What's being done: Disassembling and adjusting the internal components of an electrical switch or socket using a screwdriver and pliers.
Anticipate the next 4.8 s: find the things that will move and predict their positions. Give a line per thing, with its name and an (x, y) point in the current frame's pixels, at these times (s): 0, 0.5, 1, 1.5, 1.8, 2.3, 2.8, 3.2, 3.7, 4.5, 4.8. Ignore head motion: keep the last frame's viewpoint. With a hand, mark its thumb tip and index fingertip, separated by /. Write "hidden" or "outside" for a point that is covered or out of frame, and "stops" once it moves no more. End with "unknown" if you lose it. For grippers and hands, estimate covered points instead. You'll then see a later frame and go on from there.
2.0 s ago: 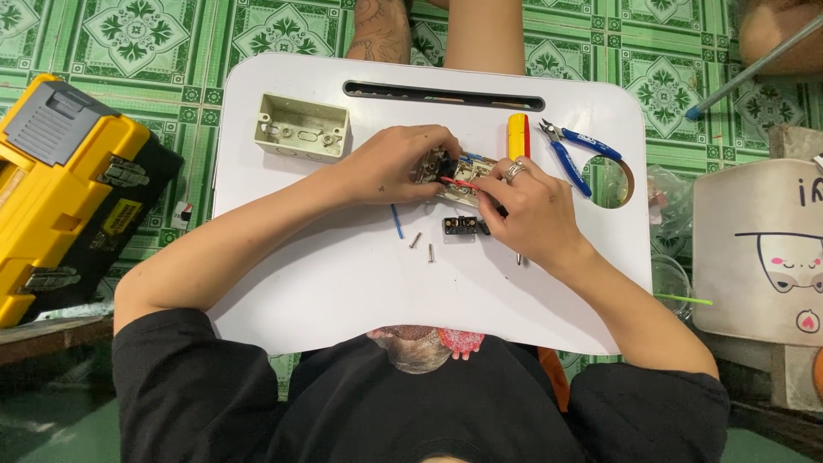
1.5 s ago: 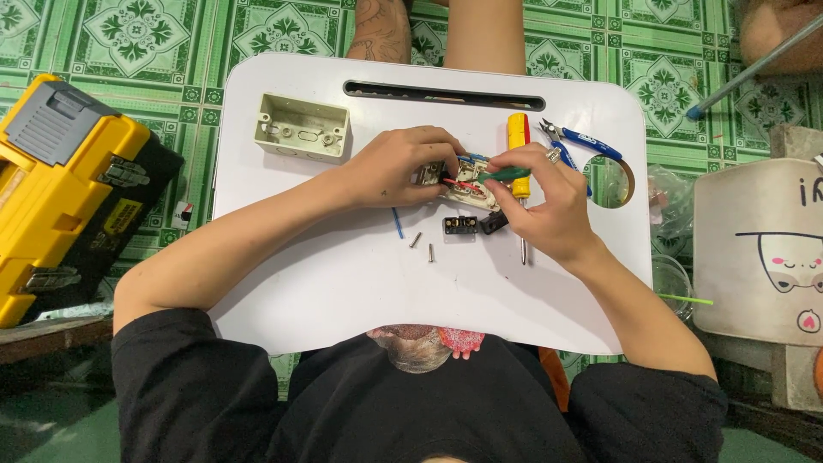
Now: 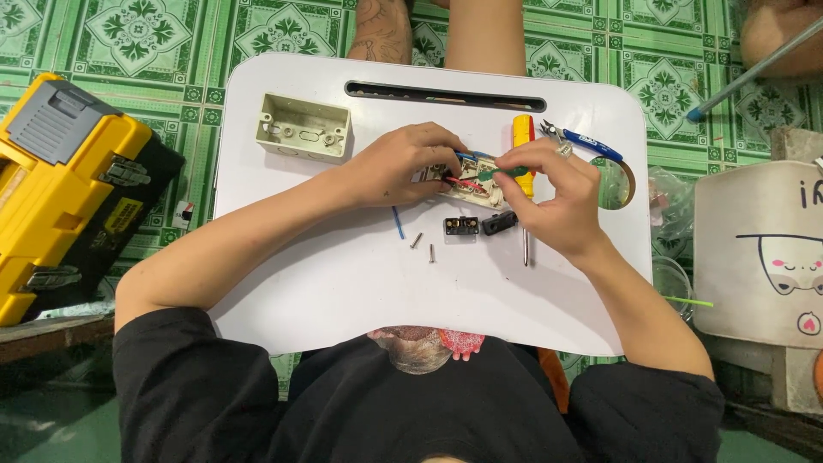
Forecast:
beige socket faceplate: (465, 181) (466, 175) (464, 168) stops
red jumper wire: (462, 184) (462, 184) (462, 184) (459, 164) (457, 161) (458, 166) stops
left hand: (447, 184)/(455, 175) (443, 175)/(445, 162) (438, 171)/(442, 161) stops
right hand: (501, 174)/(501, 162) (501, 187)/(479, 179) (493, 189)/(475, 179) stops

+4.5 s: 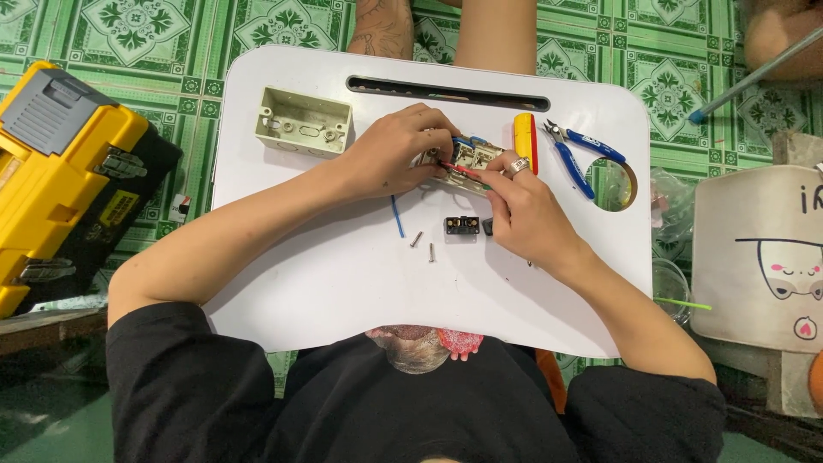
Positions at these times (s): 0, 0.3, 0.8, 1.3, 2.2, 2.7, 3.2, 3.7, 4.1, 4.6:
red jumper wire: (464, 170) (464, 169) (465, 170) (456, 178) (469, 169) (469, 167) (470, 161) (463, 176) (423, 214) (423, 214)
left hand: (442, 168)/(440, 161) (443, 167)/(441, 159) (443, 169)/(443, 160) (446, 177)/(443, 169) (445, 166)/(446, 165) (447, 164)/(447, 164) (449, 163)/(443, 160) (458, 165)/(449, 165) (437, 162)/(447, 157) (434, 156)/(471, 130)
right hand: (494, 189)/(474, 180) (493, 185)/(474, 175) (488, 182)/(476, 176) (483, 189)/(479, 182) (479, 185)/(483, 182) (478, 186)/(483, 184) (477, 186)/(481, 183) (476, 186)/(480, 182) (477, 184)/(481, 182) (485, 175)/(493, 174)

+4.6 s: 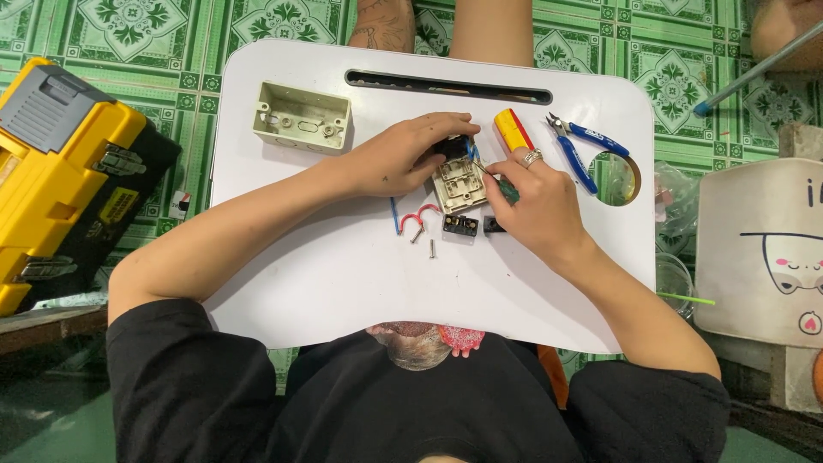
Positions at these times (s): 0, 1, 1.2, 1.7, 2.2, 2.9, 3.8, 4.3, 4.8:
left hand: (434, 156)/(471, 130) (441, 159)/(472, 132) (442, 159)/(471, 134) (445, 162)/(470, 136) (452, 152)/(465, 145) (462, 150)/(455, 154) (461, 145)/(453, 149) (452, 135)/(451, 141) (453, 139)/(452, 143)

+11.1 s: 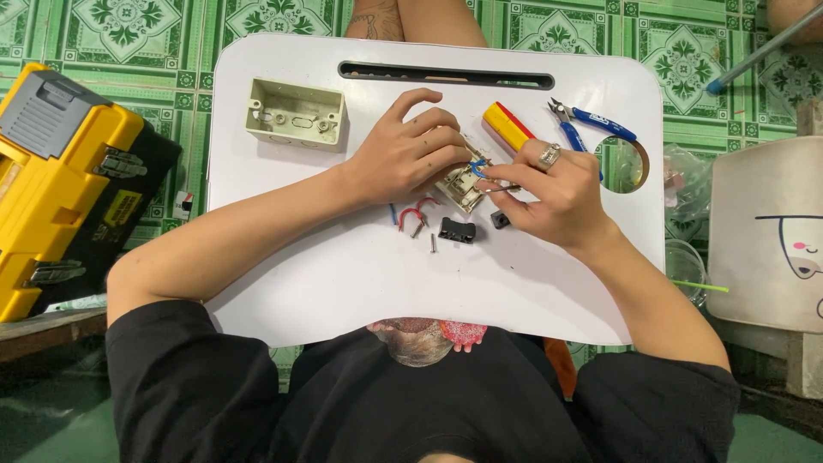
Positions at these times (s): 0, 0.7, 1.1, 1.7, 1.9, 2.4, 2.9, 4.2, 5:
beige socket faceplate: (459, 180) (462, 174) (451, 171) (448, 161) (448, 162) (450, 165) (463, 164) (461, 170) (461, 162)
small green screwdriver: (514, 188) (539, 148) (532, 164) (522, 168) (518, 167) (510, 165) (522, 145) (483, 171) (460, 176)
bent blue jumper wire: (478, 168) (500, 125) stops
yellow and red screwdriver: (505, 126) (505, 126) (505, 126) (505, 126) (505, 126) (505, 126) (511, 121) (525, 120) (525, 120)
left hand: (471, 151)/(467, 154) (451, 174)/(467, 121) (441, 142)/(458, 120) (445, 129)/(462, 125) (441, 131)/(460, 128) (427, 147)/(460, 131) (430, 160)/(457, 139) (443, 185)/(455, 172) (443, 185)/(449, 174)
right hand: (485, 176)/(491, 175) (531, 149)/(539, 153) (512, 160)/(537, 168) (497, 164)/(511, 165) (490, 165)/(509, 162) (499, 162)/(494, 154) (501, 149)/(515, 113) (476, 172)/(476, 150) (460, 187)/(441, 177)

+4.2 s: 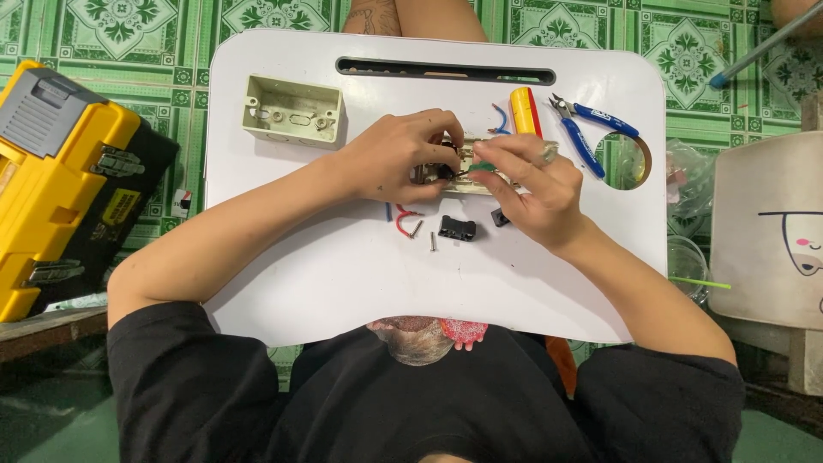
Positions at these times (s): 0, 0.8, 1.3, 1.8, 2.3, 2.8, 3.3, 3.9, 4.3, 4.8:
small green screwdriver: (482, 167) (458, 173) (468, 169) (473, 162) (470, 168) stops
right hand: (475, 168)/(474, 146) (459, 184)/(439, 174) (470, 167)/(452, 147) (476, 165)/(462, 135) (473, 173)/(455, 147) (464, 177)/(455, 149) (466, 171)/(462, 136) (472, 171)/(458, 153) (469, 171)/(461, 146) (470, 170)/(460, 146)

